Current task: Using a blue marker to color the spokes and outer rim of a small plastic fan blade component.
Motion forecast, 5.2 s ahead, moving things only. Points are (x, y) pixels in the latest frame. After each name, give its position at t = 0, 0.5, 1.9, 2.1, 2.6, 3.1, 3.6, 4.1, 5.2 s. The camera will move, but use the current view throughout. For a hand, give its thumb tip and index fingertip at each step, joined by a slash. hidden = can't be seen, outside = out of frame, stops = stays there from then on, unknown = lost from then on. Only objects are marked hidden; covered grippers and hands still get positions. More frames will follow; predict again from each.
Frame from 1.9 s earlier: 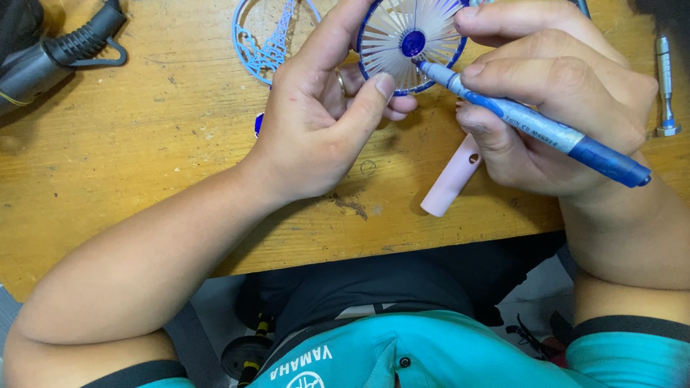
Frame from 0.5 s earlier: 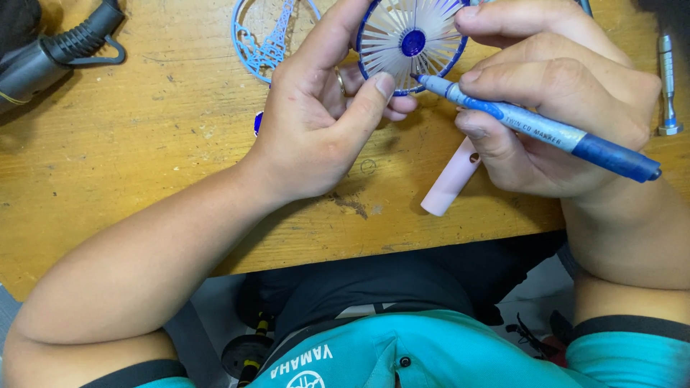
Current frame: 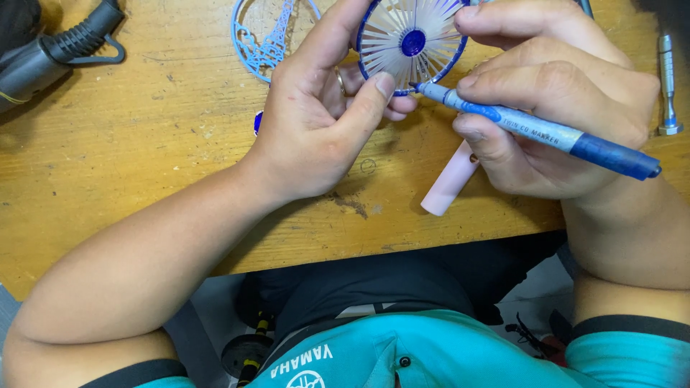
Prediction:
round fan grille with blue rim and hub: (413, 43) (413, 44) (413, 44) (412, 45) (412, 26) (401, 41) (429, 66) (424, 51) (429, 48)
blue marker pen: (537, 128) (537, 129) (538, 131) (551, 123) (590, 20) (574, 37) (561, 31) (562, 23) (568, 115)
left hand: (392, 79)/outside (391, 79)/outside (392, 80)/outside (391, 79)/outside (390, 67)/outside (370, 52)/(359, 2) (394, 74)/outside (417, 109)/outside (410, 103)/outside
right hand: (466, 122)/(469, 91) (468, 123)/(469, 93) (466, 126)/(467, 99) (479, 117)/(476, 97) (537, 41)/outside (511, 50)/outside (485, 40)/outside (487, 34)/outside (500, 106)/(510, 67)

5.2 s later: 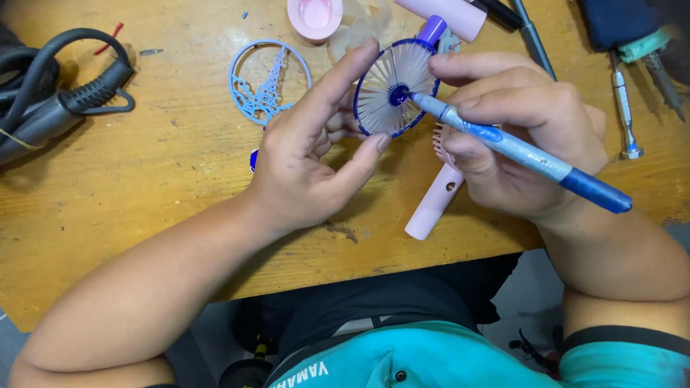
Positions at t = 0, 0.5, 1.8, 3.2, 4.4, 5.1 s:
right hand: (461, 143)/(468, 109) (464, 147)/(469, 116) (455, 149)/(468, 120) (454, 150)/(467, 123) (453, 154)/(460, 124) (453, 152)/(459, 125)

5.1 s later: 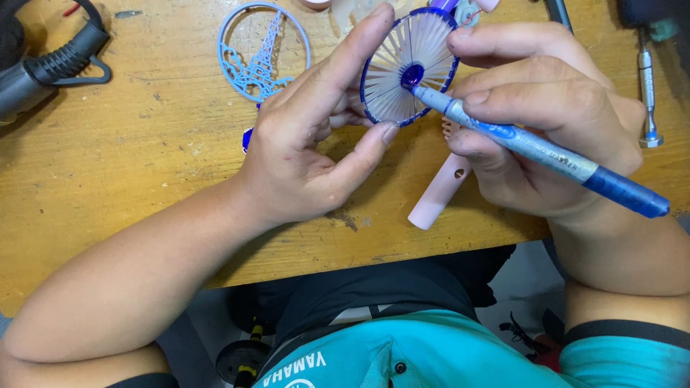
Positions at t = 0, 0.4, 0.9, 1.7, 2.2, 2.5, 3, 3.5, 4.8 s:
round fan grille with blue rim and hub: (411, 71) (410, 72) (411, 79) (415, 66) (415, 53) stops
blue marker pen: (540, 149) (545, 149) (524, 103) (532, 140) (548, 129) (541, 128) stops
left hand: (391, 122)/(375, 23) (391, 122)/(375, 21) (387, 115)/(373, 14) (383, 90)/(378, 43) (373, 89)/(368, 26) stops
right hand: (471, 137)/(478, 106) (469, 139)/(483, 105) (471, 91)/(489, 66) (480, 124)/(474, 94) (471, 116)/(490, 83) (462, 116)/(485, 81) (466, 115)/(485, 82) (463, 114)/(484, 80) (457, 116)/(478, 87)

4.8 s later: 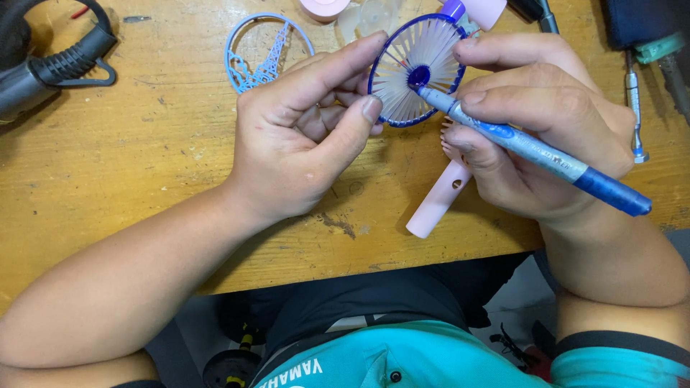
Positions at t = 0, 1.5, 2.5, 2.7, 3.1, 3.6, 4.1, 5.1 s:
round fan grille with blue rim and hub: (417, 73) (416, 75) (417, 87) (434, 66) (411, 63) (416, 74) stops
blue marker pen: (533, 149) (535, 150) (560, 80) (587, 81) (601, 119) (543, 146) (528, 142) (530, 141)
left hand: (376, 108)/(377, 45) (374, 107)/(376, 43) (368, 95)/(355, 37) (394, 130)/(380, 32) (382, 108)/(367, 17) (385, 115)/(374, 36) stops
right hand: (455, 134)/(474, 107) (455, 128)/(472, 110) (467, 74)/(508, 25) (481, 63)/(522, 23) (542, 93)/(551, 50) (470, 133)/(484, 103) (454, 130)/(467, 100) (457, 128)/(467, 97)

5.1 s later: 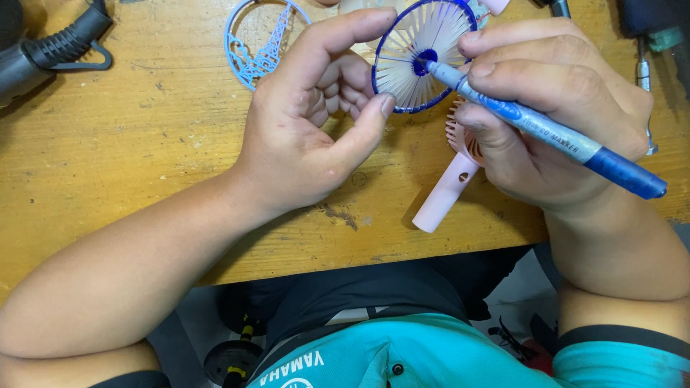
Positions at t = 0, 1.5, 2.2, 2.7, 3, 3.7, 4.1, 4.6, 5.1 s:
round fan grille with blue rim and hub: (425, 59) (423, 58) (422, 59) (422, 58) (421, 58) (407, 64) stops
blue marker pen: (544, 128) (542, 131) (546, 132) (549, 130) (582, 97) (567, 123) (558, 126) (547, 126) (545, 128)
left hand: (389, 101)/(386, 19) (385, 95)/(385, 16) (385, 94)/(384, 18) (385, 94)/(384, 18) (387, 98)/(370, 14) (402, 114)/(385, 12) (402, 113)/(385, 14) (402, 112)/(385, 15) (402, 112)/(386, 20)
right hand: (468, 114)/(479, 83) (463, 117)/(474, 92) (466, 110)/(477, 93) (469, 110)/(480, 91) (523, 89)/(526, 62) (487, 118)/(492, 80) (481, 115)/(487, 81) (478, 115)/(483, 82) (473, 117)/(480, 84)

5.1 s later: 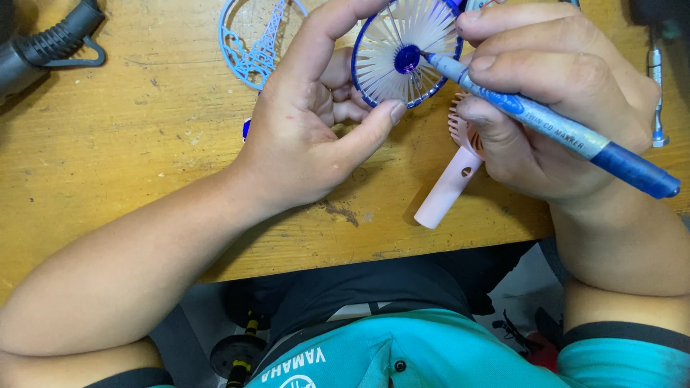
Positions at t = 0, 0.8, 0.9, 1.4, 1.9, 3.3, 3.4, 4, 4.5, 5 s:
blue marker pen: (550, 122) (552, 124) (552, 123) (552, 122) (553, 122) (555, 123) (556, 122) (582, 87) (567, 91) (569, 80)
left hand: (401, 107)/(383, 10) (402, 107)/(383, 10) (401, 107)/(382, 11) (399, 107)/(383, 11) (400, 106)/(383, 12) (400, 106)/(381, 8) (401, 106)/(382, 8) (394, 97)/outside (381, 94)/(366, 11) (350, 45)/(364, 16)
right hand: (473, 111)/(481, 76) (473, 108)/(482, 80) (474, 109)/(482, 81) (475, 107)/(484, 76) (475, 109)/(482, 79) (475, 108)/(483, 80) (477, 105)/(485, 78) (537, 79)/(544, 22) (520, 90)/(521, 31) (520, 76)/(525, 13)

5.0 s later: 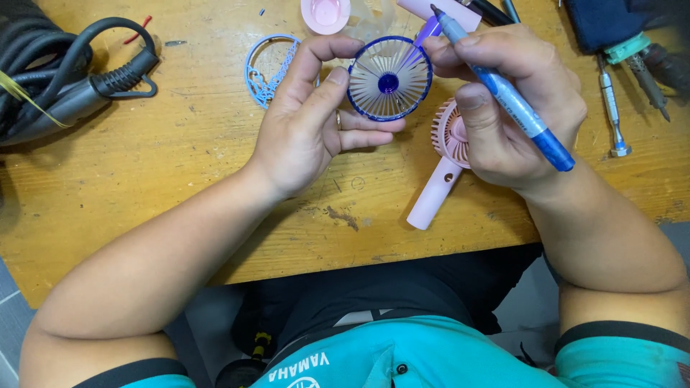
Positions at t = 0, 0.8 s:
blue marker pen: (502, 91) (504, 104)
right hand: (467, 89)/(467, 46) (457, 99)/(466, 56)

